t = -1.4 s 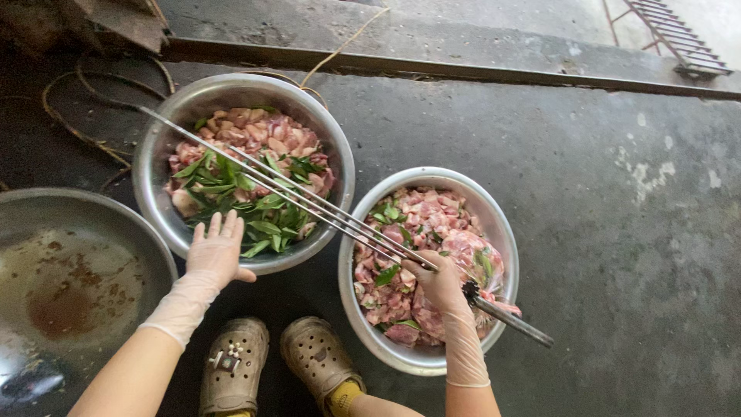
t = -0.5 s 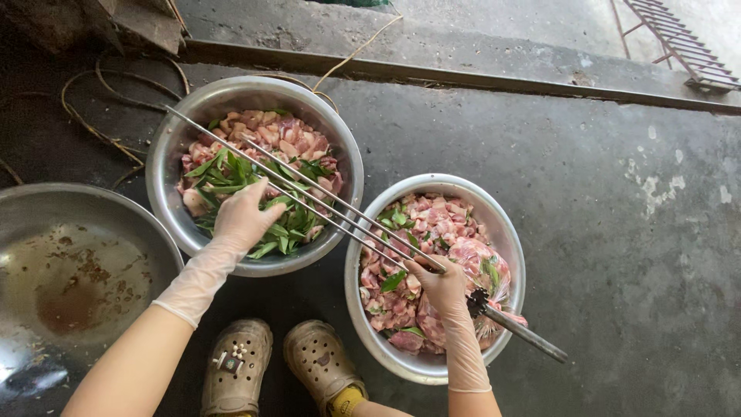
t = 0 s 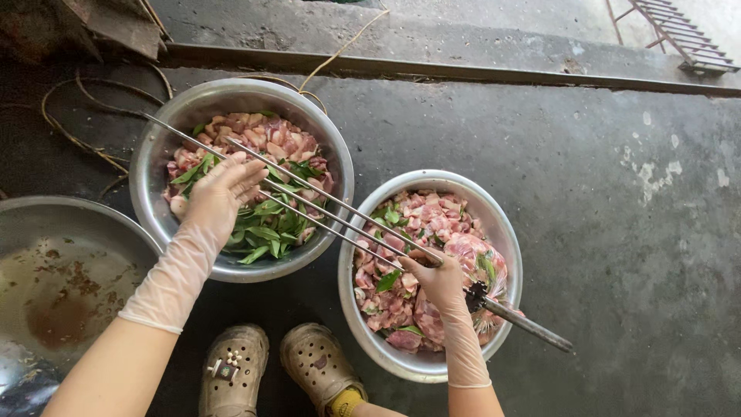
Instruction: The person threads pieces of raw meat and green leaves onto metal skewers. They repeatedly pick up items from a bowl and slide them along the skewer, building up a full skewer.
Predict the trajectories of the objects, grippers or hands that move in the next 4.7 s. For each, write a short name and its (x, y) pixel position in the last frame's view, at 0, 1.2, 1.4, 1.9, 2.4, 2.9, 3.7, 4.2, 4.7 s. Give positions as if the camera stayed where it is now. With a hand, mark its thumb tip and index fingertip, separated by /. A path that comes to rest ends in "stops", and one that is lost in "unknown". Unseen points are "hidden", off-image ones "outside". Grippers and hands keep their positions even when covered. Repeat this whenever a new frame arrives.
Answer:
three-pronged metal skewer: (359, 231) (357, 221) (355, 220) (341, 227) (343, 233) (336, 233) (388, 218) (480, 226) (492, 228)
clear plastic bag of meat: (475, 273) (475, 273) (475, 273) (475, 273) (475, 273) (475, 273) (475, 273) (475, 273) (448, 286)
left hand: (238, 165)/(247, 156) (279, 185)/(280, 181) (252, 177)/(245, 170) (166, 174)/(174, 171) (157, 261)/(102, 232) (191, 266)/(158, 257) (330, 260)/(329, 268) (431, 258)/(423, 256) (473, 305)/(466, 304)
right hand: (403, 262)/(408, 255) (403, 256)/(410, 249) (403, 255)/(409, 248) (393, 252)/(399, 240) (382, 251)/(388, 242) (375, 245)/(385, 237) (437, 265)/(443, 261) (512, 269)/(523, 269) (534, 281)/(539, 283)

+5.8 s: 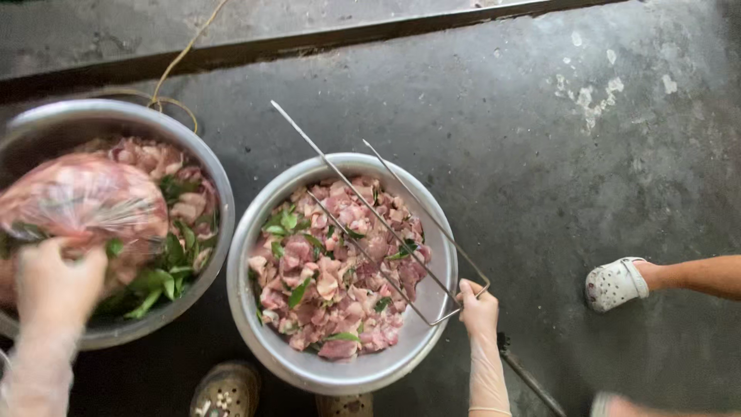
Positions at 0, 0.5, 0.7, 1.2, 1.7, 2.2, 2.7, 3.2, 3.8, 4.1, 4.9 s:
three-pronged metal skewer: (405, 249) (398, 223) (388, 221) (401, 211) (422, 235) (435, 280) (427, 266) (421, 264) (417, 259) (412, 258) (412, 254)
clear plastic bag of meat: (81, 226) (100, 236) stops
metal bowl of chopped meat: (343, 273) (350, 261) (359, 256) (353, 244) (357, 233) stops
left hand: (103, 250)/(93, 251) (263, 245)/(262, 234) (271, 221)/(256, 201) (294, 166)/(290, 157) (338, 282)/(332, 263) (324, 258)/(324, 254) (322, 255)/(327, 235) (318, 270)/(328, 243) (321, 267)/(331, 245) (328, 256)/(325, 249) (327, 251)/(329, 249)
right hand: (461, 281)/(459, 281) (462, 230)/(462, 231) (464, 218)/(461, 213) (479, 236)/(475, 231) (456, 278)/(461, 270) (470, 312)/(476, 307) (468, 302)/(475, 296) (467, 305)/(473, 300) stops

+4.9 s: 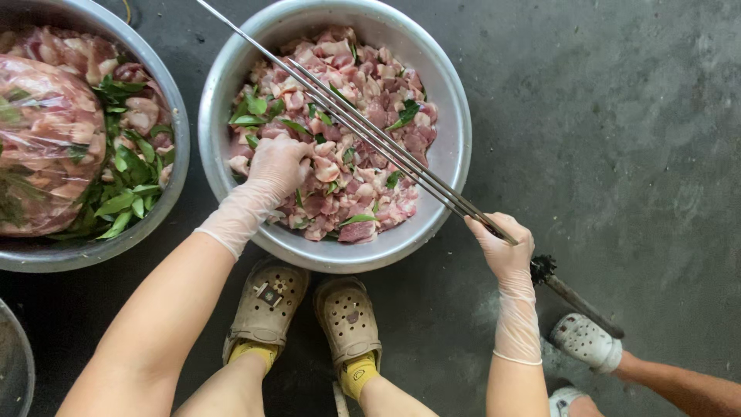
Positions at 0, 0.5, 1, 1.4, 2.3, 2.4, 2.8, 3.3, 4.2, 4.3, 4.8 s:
left hand: (307, 161)/(310, 159) (320, 169)/(316, 169) (316, 304)/(330, 293) (331, 201)/(348, 175) (329, 167)/(329, 160) (333, 168)/(328, 162) (329, 172)/(330, 163) (324, 167)/(329, 161) (320, 168)/(321, 155) (318, 168)/(323, 154) (356, 201)/(355, 180)
right hand: (470, 221)/(479, 218) (470, 221)/(479, 218) (474, 216)/(485, 213) (470, 214)/(480, 209) (464, 209)/(471, 206) (463, 208)/(470, 205) stops

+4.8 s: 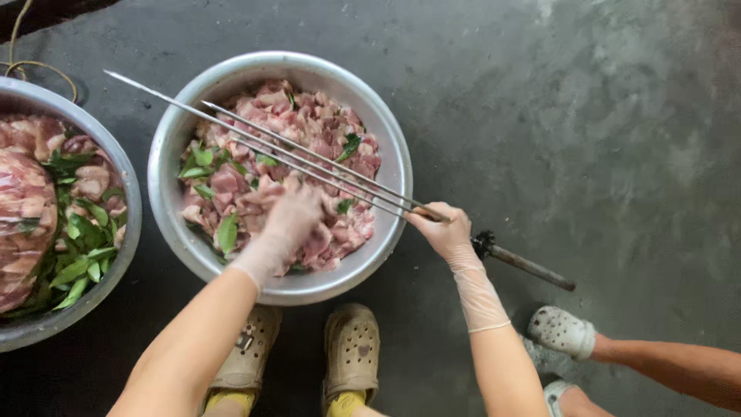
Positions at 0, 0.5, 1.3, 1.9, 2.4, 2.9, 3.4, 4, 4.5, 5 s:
three-pronged metal skewer: (347, 182) (348, 184) (396, 161) (406, 161) (401, 167) (416, 152) (391, 172) (388, 184) (384, 206) (390, 207)
left hand: (310, 227)/(306, 208) (307, 209)/(303, 204) (345, 206)/(329, 200) (292, 138)/(285, 148) (319, 206)/(314, 180) (352, 147)/(339, 141) (302, 229)/(326, 227) (177, 173)/(141, 156) (180, 132)/(166, 123) (280, 200)/(280, 195)
right hand: (407, 214)/(416, 209) (409, 222)/(415, 217) (449, 225)/(454, 220) (477, 235)/(481, 228) (463, 231)/(468, 225) (485, 231)/(492, 224) (439, 225)/(444, 222) (444, 253)/(450, 248) (439, 249)/(449, 242) (449, 258)/(457, 251)

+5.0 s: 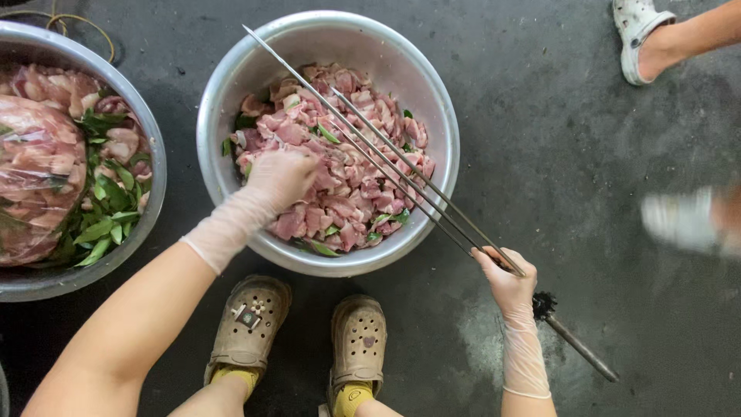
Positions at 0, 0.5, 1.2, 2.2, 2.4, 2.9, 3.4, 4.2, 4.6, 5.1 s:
three-pronged metal skewer: (423, 197) (417, 195) (410, 200) (407, 208) (408, 209) (385, 200) (391, 209) stops
pink piece of raw meat: hidden hidden (275, 125) (179, 50) (185, 50) (176, 57) (173, 44) (194, 54) (197, 58) (201, 59)
left hand: (314, 178)/(314, 173) (307, 168)/(300, 158) (280, 128)/(281, 124) (183, 49)/(185, 43) (183, 44)/(190, 43) (173, 68)/(181, 61) (168, 53)/(169, 49) (188, 51)/(194, 45) (185, 48)/(189, 43) (194, 53)/(198, 46)
right hand: (479, 255)/(488, 249) (477, 254)/(485, 249) (470, 256)/(477, 250) (469, 256)/(475, 250) (469, 258)/(474, 251) (460, 252)/(468, 249) (456, 260)/(461, 256) (454, 262)/(461, 257) (449, 261)/(457, 259) (450, 262)/(454, 257)

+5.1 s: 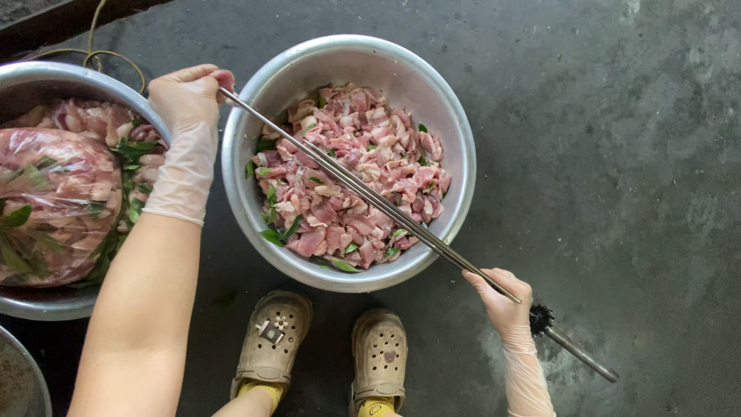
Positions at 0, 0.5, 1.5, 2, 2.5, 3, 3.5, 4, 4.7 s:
three-pronged metal skewer: (411, 227) (402, 216) (404, 218) (404, 226) (412, 195) (420, 200) (419, 206) (422, 221) (417, 226)
pink piece of raw meat: (222, 81) (254, 103) (217, 76) (222, 93) (365, 151) (367, 152) (366, 157) (363, 176) (360, 186)
pale fatty piece of meat: hidden hidden (198, 45) (211, 79) (347, 139) (353, 143) (352, 149) (343, 161) (346, 176)
small green leaf: hidden hidden hidden hidden hidden (271, 143) (279, 155) (225, 72) (226, 79)
left hand: (216, 76)/(220, 69) (245, 99)/(284, 120) (204, 54)/(216, 63) (197, 72)/(213, 79) (321, 135)/(326, 135) (272, 162)/(275, 163) (280, 154)/(279, 148) (223, 79)/(225, 71) (221, 73)/(230, 66)

